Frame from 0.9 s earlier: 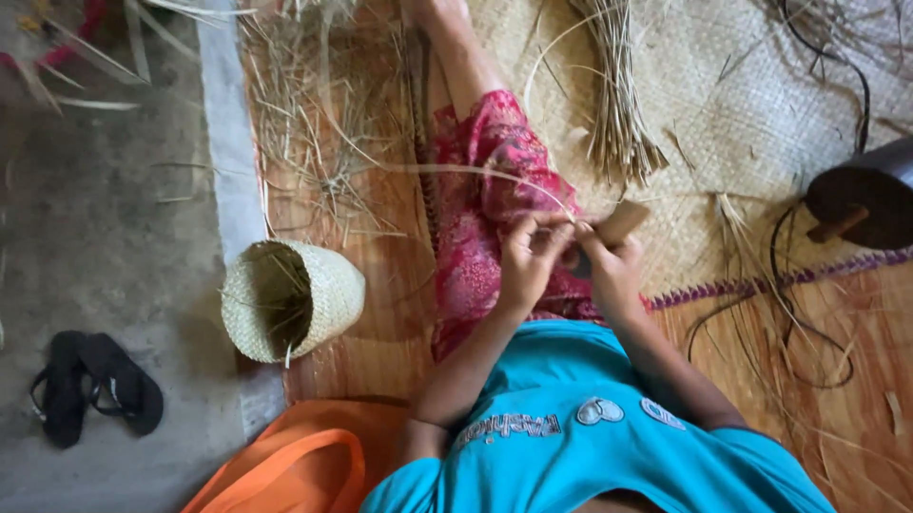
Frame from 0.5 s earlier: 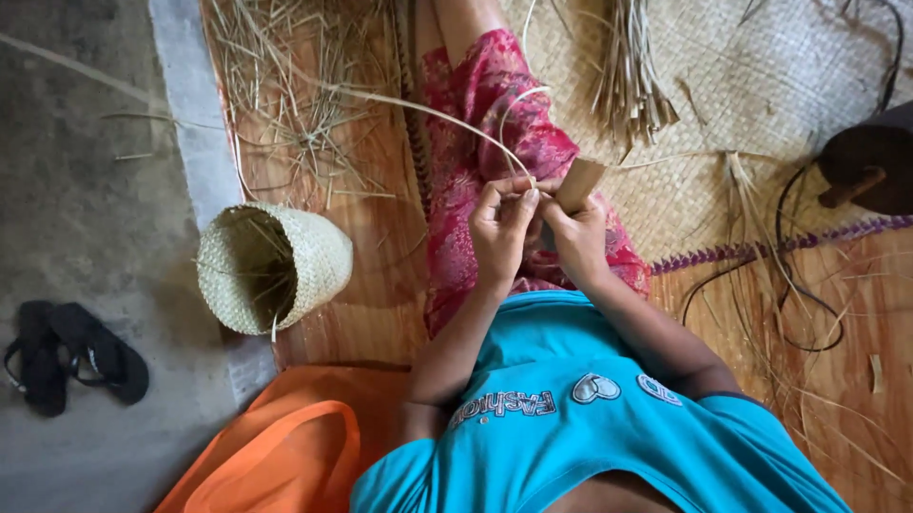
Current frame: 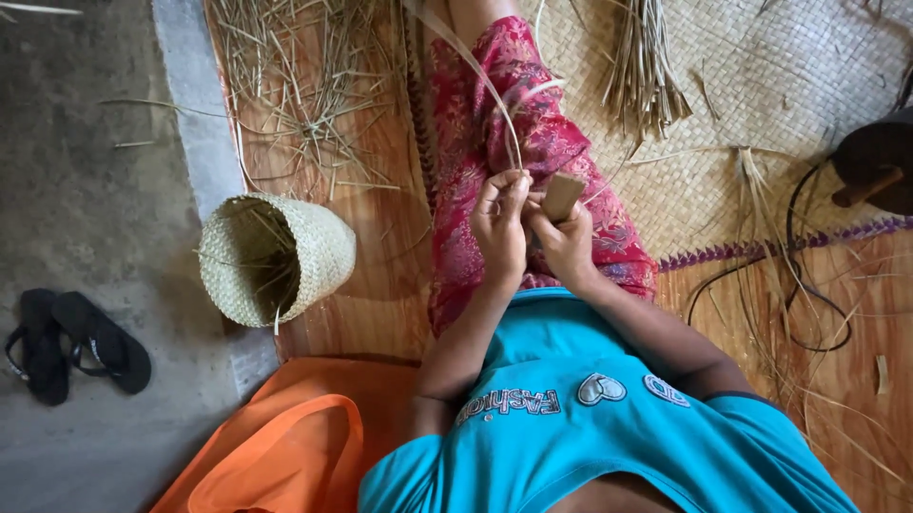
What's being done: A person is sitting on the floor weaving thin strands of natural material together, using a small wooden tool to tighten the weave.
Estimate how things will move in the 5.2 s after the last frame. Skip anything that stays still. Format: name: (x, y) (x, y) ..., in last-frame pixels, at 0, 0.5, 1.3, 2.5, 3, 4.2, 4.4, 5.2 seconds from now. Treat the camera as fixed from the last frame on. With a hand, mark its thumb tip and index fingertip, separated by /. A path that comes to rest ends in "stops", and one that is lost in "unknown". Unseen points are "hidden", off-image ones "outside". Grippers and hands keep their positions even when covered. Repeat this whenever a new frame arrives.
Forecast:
flat wooden tool: (558, 204) (553, 211) (624, 211) (616, 197) (587, 207) (628, 204) (596, 222) (595, 211)
long thin straw strand: (502, 111) (521, 111) (559, 230) (573, 183) (569, 190) (573, 194) (582, 189) (589, 176)
left hand: (521, 178)/(522, 173) (522, 180)/(525, 172) (564, 191)/(567, 190) (540, 213)/(542, 216) (544, 216)/(548, 218) (547, 217)/(549, 222) (550, 219)/(552, 225) (563, 217)/(562, 222)
right hand: (530, 209)/(525, 201) (519, 216)/(520, 209) (582, 204)/(579, 190) (591, 203)/(589, 201) (570, 196)/(565, 200) (601, 197)/(586, 207) (559, 221)/(562, 219) (573, 205)/(572, 212)

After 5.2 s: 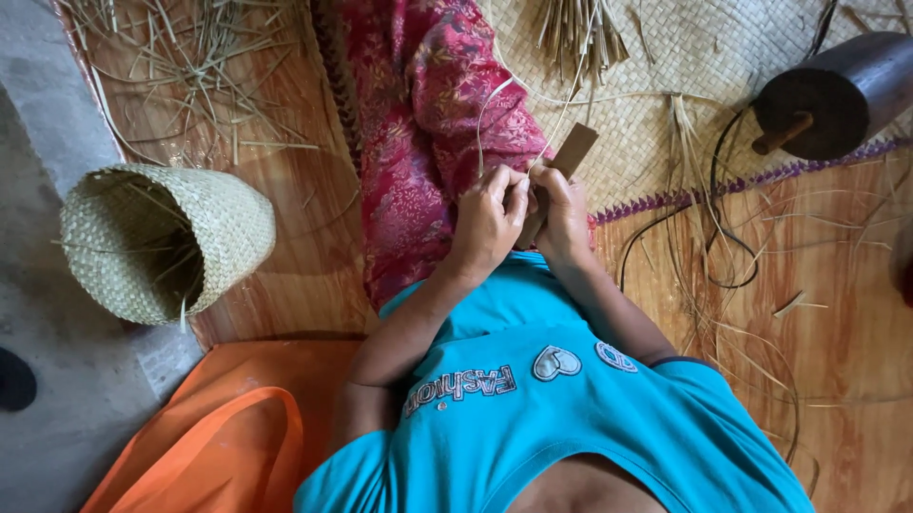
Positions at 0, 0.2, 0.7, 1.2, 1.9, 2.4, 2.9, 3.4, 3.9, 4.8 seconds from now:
flat wooden tool: (558, 174) (556, 170) (552, 170) (547, 199) (531, 200) (526, 197) (521, 199) (514, 200) (498, 197) (500, 204)
long thin straw strand: (552, 135) (552, 130) (548, 125) (514, 125) (481, 140) (453, 117) (450, 122) (446, 121) (438, 108) (440, 111)
left hand: (527, 183)/(525, 189) (526, 183)/(525, 188) (523, 186)/(526, 189) (514, 156)/(514, 157) (470, 75)/(474, 85) (487, 171)/(484, 171) (483, 189)/(482, 185) (479, 189)/(480, 183) (463, 169)/(464, 168) (465, 182)/(469, 178)
right hand: (534, 168)/(533, 175) (533, 168)/(532, 173) (533, 166)/(526, 168) (519, 190)/(521, 190) (508, 201)/(508, 202) (501, 191)/(504, 195) (496, 189)/(496, 190) (490, 188)/(491, 188) (474, 208)/(475, 199) (476, 201)/(477, 195)

